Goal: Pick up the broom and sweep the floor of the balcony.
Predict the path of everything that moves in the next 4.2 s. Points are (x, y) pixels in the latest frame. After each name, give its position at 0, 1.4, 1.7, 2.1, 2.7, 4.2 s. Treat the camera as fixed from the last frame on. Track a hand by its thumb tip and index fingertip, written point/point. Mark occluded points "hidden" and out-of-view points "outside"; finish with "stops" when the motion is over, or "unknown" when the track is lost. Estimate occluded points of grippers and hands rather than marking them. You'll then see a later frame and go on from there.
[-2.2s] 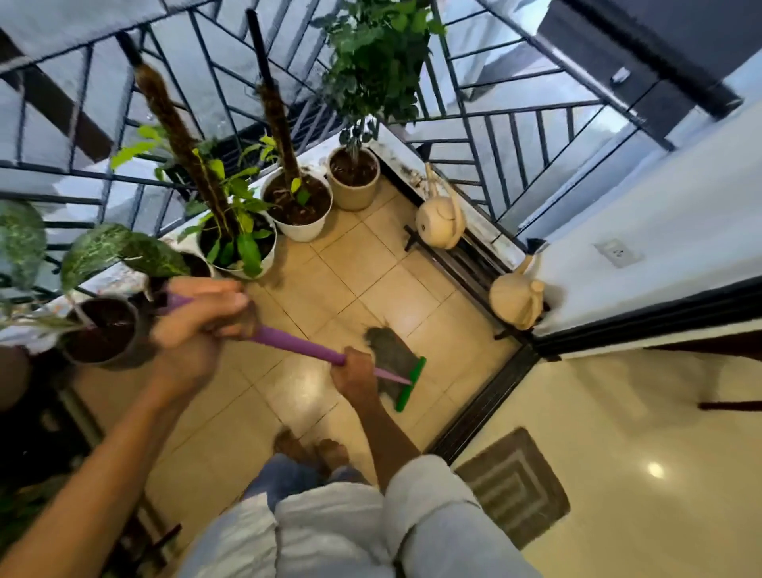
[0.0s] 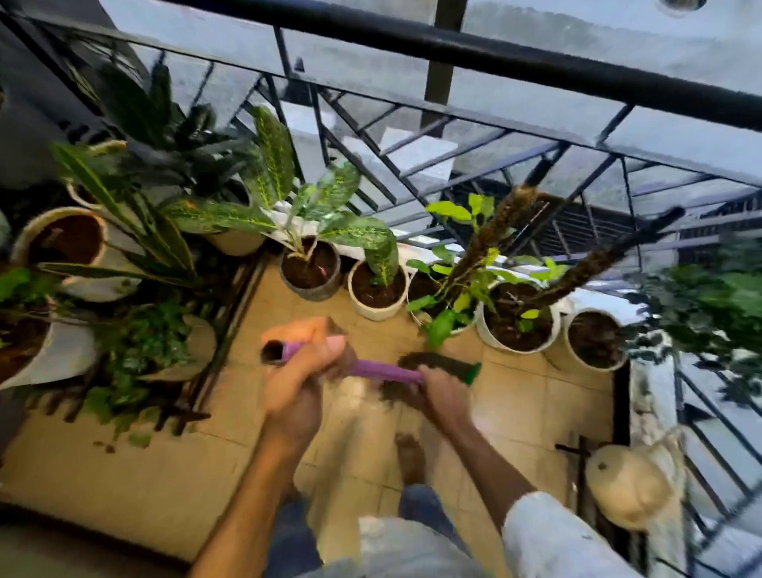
broom with purple handle and green head: (399, 374) outside outside outside (297, 538) (484, 428)
right hand: (408, 383)/(422, 383) outside outside outside/(334, 558) (344, 484)/(340, 471) (504, 421)/(509, 419)

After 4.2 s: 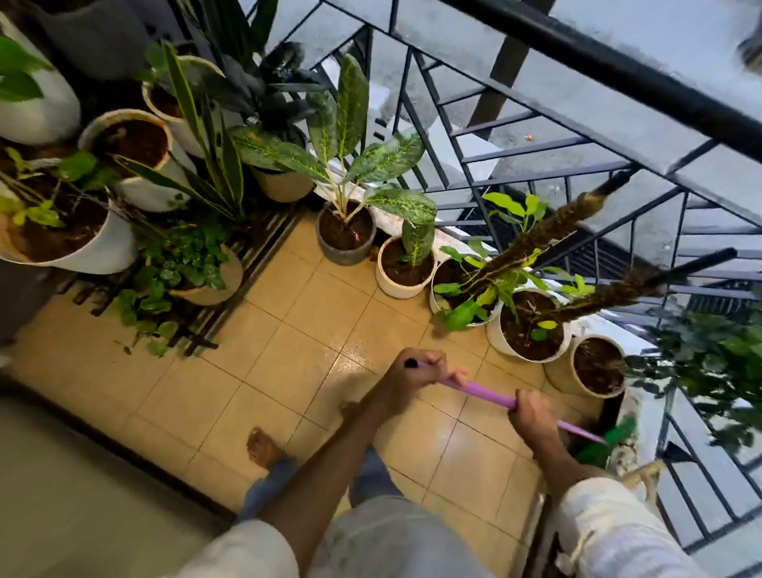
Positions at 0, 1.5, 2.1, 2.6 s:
broom with purple handle and green head: (502, 400) outside outside outside
left hand: (446, 369)/(444, 387) outside outside outside
right hand: (514, 405)/(518, 405) outside outside outside

